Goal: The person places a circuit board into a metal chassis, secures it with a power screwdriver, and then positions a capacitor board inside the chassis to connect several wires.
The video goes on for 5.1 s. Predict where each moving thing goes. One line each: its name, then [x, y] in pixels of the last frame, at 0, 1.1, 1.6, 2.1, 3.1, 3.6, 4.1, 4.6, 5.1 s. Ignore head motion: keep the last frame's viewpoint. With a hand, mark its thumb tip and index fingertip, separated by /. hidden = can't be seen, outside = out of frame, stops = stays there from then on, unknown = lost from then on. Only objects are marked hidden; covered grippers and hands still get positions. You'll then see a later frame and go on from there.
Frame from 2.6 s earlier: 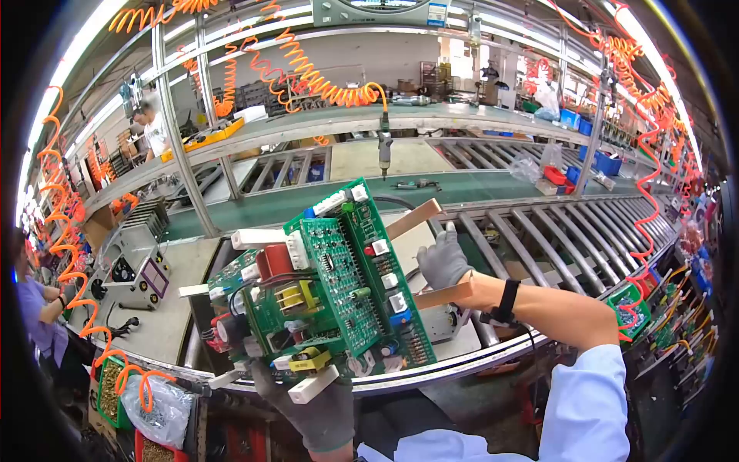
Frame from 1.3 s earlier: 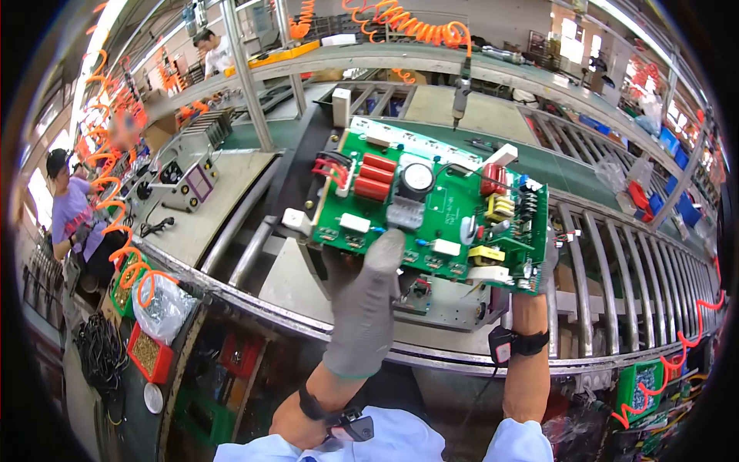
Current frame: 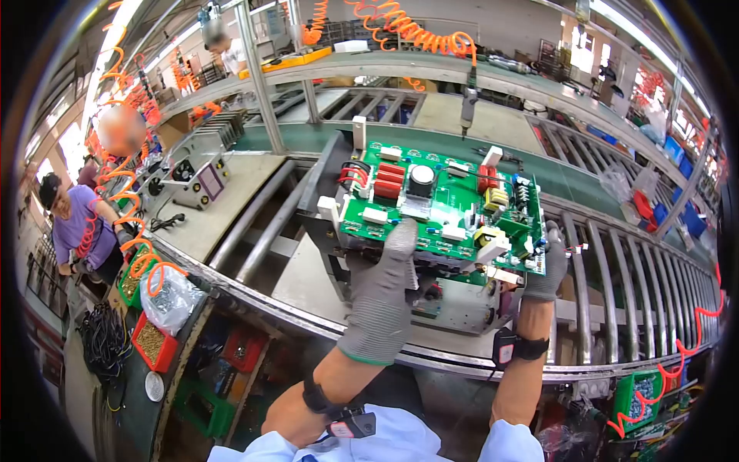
green circuit board assembly: [436, 210] [439, 211] [436, 203] [437, 224] [443, 247] [439, 252] [444, 252] [430, 245] [415, 246]
metal chassis with fan and purple panel: [433, 295] [458, 288] [461, 267] [441, 292] [435, 299] [430, 297] [445, 291] [407, 273] [407, 273]
left hand: [411, 223]/[388, 217] [426, 210]/[414, 203] [416, 204]/[399, 214] [414, 226]/[406, 238] [422, 252]/[413, 264] [421, 256]/[403, 260] [431, 262]/[426, 272] [432, 271]/[408, 283] [436, 267]/[398, 279]
right hand: [553, 228]/[545, 219] [541, 242]/[547, 230] [554, 230]/[549, 219] [564, 230]/[557, 225] [565, 232]/[560, 226] [568, 232]/[560, 227] [557, 231]/[554, 224] [414, 253]/[428, 208] [404, 240]/[427, 212]

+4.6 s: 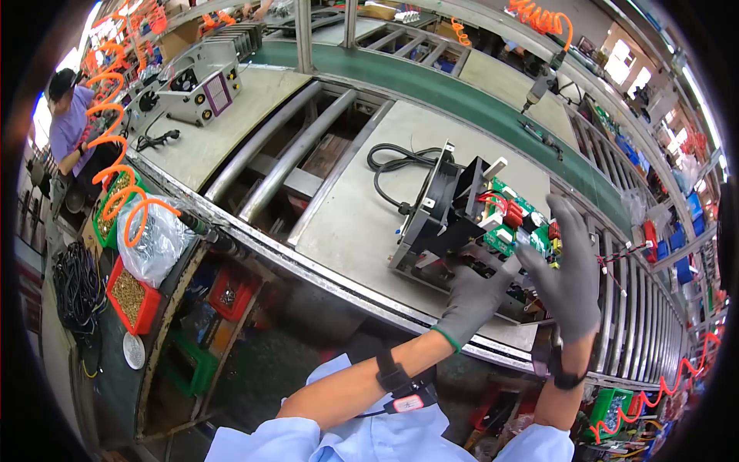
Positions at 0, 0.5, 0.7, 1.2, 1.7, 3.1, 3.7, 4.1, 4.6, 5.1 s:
green circuit board assembly: [514, 231] [507, 228] [511, 233] [523, 238] [535, 251] [451, 217] stops
metal chassis with fan and purple panel: [479, 254] [479, 254] [479, 254] [480, 266] [489, 277] [426, 249] stops
left hand: [515, 263]/[468, 262] [515, 258]/[459, 255] [477, 297]/[438, 267] [434, 272]/[424, 271] [448, 283]/[439, 281] [415, 277]/[405, 275] [367, 240]/[368, 241] [352, 243]/[356, 247] [362, 246]/[355, 239] [218, 254]/[235, 249]
right hand: [530, 251]/[556, 204] [514, 228]/[531, 199] [501, 251]/[535, 204] [511, 256]/[544, 211] [523, 271]/[550, 222] [383, 287]/[385, 280] [584, 453]/[584, 451] [615, 408]/[617, 406] [608, 381]/[608, 376] [598, 371]/[601, 364]

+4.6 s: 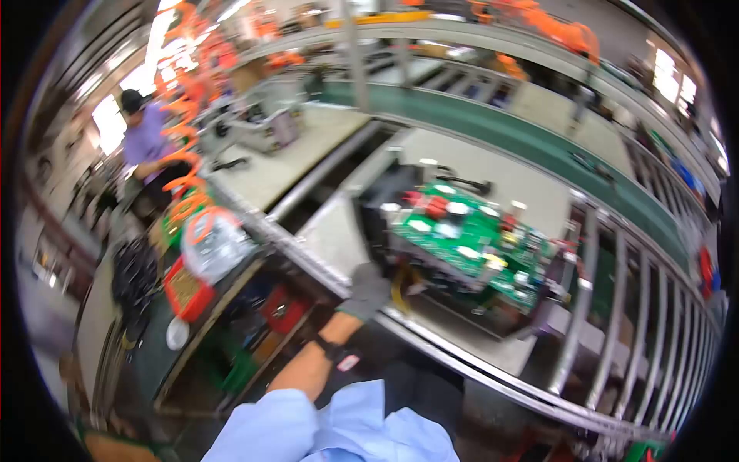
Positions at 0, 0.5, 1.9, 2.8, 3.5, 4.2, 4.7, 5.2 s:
pneumatic angle screwdriver: hidden [260, 248] [378, 366] [419, 371] [399, 357] [416, 346] [435, 344] [435, 344]
left hand: [396, 270]/[392, 264] [270, 265]/[286, 263] [375, 374]/[397, 369] [413, 391]/[423, 380] [417, 385]/[428, 372] [441, 361]/[446, 349] [457, 360]/[460, 350] [459, 358]/[463, 347]
right hand: [643, 434]/[645, 429] [634, 422]/[640, 415] [501, 367]/[498, 359] [494, 364]/[488, 361] [509, 345]/[535, 340] [519, 311]/[557, 317] stops

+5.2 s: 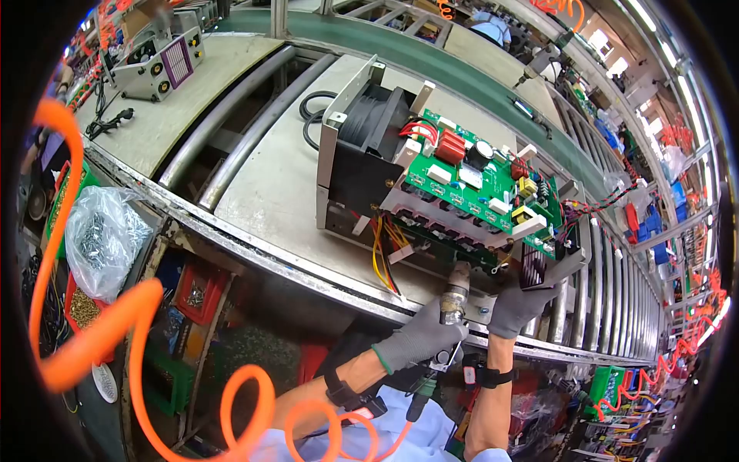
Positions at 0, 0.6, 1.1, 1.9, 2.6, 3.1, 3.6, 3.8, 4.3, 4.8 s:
pneumatic angle screwdriver: [448, 323] [451, 326] [453, 329] [432, 343] [442, 347] [452, 335] [482, 323] [479, 318] [475, 318] [466, 314]
left hand: [466, 330]/[461, 314] [471, 331]/[463, 318] [474, 334]/[467, 319] [454, 350]/[446, 336] [458, 364]/[452, 345] [470, 347]/[464, 340] [495, 297]/[495, 299] [493, 292]/[494, 296] [492, 291]/[491, 297] [490, 286]/[487, 297]
right hand: [513, 263]/[553, 269] [512, 265]/[547, 272] [514, 266]/[547, 269] [492, 313]/[495, 306] [510, 299]/[500, 306] [514, 297]/[505, 301] [495, 292]/[514, 286] [496, 292]/[514, 282] [499, 291]/[513, 276] [497, 291]/[512, 274]

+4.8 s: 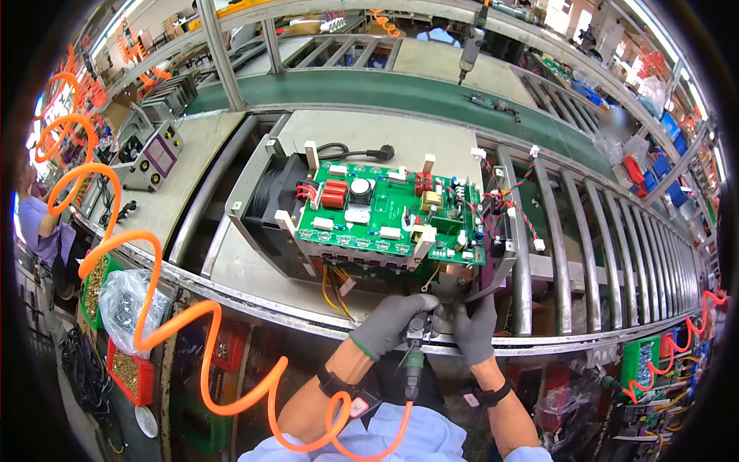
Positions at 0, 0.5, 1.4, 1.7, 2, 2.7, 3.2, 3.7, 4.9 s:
metal chassis with fan and purple panel: [375, 263] [373, 267] [377, 258] [372, 259] [483, 260] [636, 278] [636, 278] [636, 278] hidden
beige pallet board: [358, 219] [358, 219] [358, 219] [360, 225] [421, 225] [655, 248] stops
pneumatic angle screwdriver: [416, 329] [421, 328] [389, 360] [262, 402] [232, 405] [178, 292] hidden hidden hidden
metal chassis with fan and purple panel: [144, 156] [144, 156] [144, 156] [144, 156] [144, 156] [144, 156] [144, 156] [144, 156] [197, 147]
beige pallet board: [173, 179] [173, 179] [173, 179] [173, 179] [173, 179] [173, 179] [173, 179] [174, 174] [228, 193]
left hand: [434, 299]/[439, 309] [438, 294]/[439, 301] [410, 353]/[413, 353] [280, 402]/[292, 407] [229, 382]/[249, 383] [178, 284]/[178, 290] [167, 276]/[188, 277] [186, 210]/[167, 208] [322, 246]/[284, 247]
right hand: [460, 300]/[473, 280] [462, 300]/[475, 276] [461, 303]/[478, 279] [472, 309]/[493, 286] [558, 303]/[577, 284] [596, 337]/[612, 330] [513, 322]/[522, 304] [513, 323]/[526, 306] [509, 321]/[518, 301]

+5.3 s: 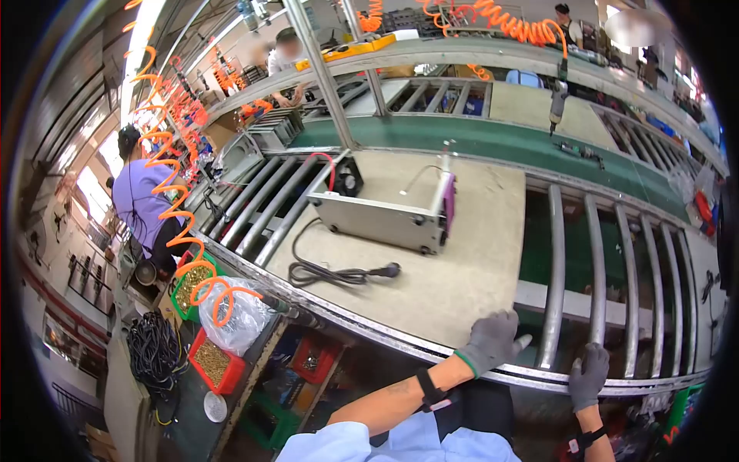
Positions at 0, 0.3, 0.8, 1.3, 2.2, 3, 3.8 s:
metal chassis with fan and purple panel: [383, 210] [432, 220] [475, 226] [519, 300] [502, 290] [493, 301] [496, 302]
beige pallet board: [404, 248] [472, 257] stops
black bundled power cord: [335, 274] [373, 291] [377, 285] [385, 166] [416, 227] stops
left hand: [524, 340]/[507, 320] [431, 317]/[428, 289] [364, 301]/[364, 291] [383, 184]/[382, 179] [367, 337]/[364, 322] [213, 359]/[207, 351] [208, 363]/[208, 360]
right hand: [580, 364]/[590, 346] [583, 338]/[590, 322] [494, 246]/[507, 231] [547, 334]/[562, 321] [548, 312]/[563, 299] [547, 309]/[564, 302] [545, 306]/[565, 301]

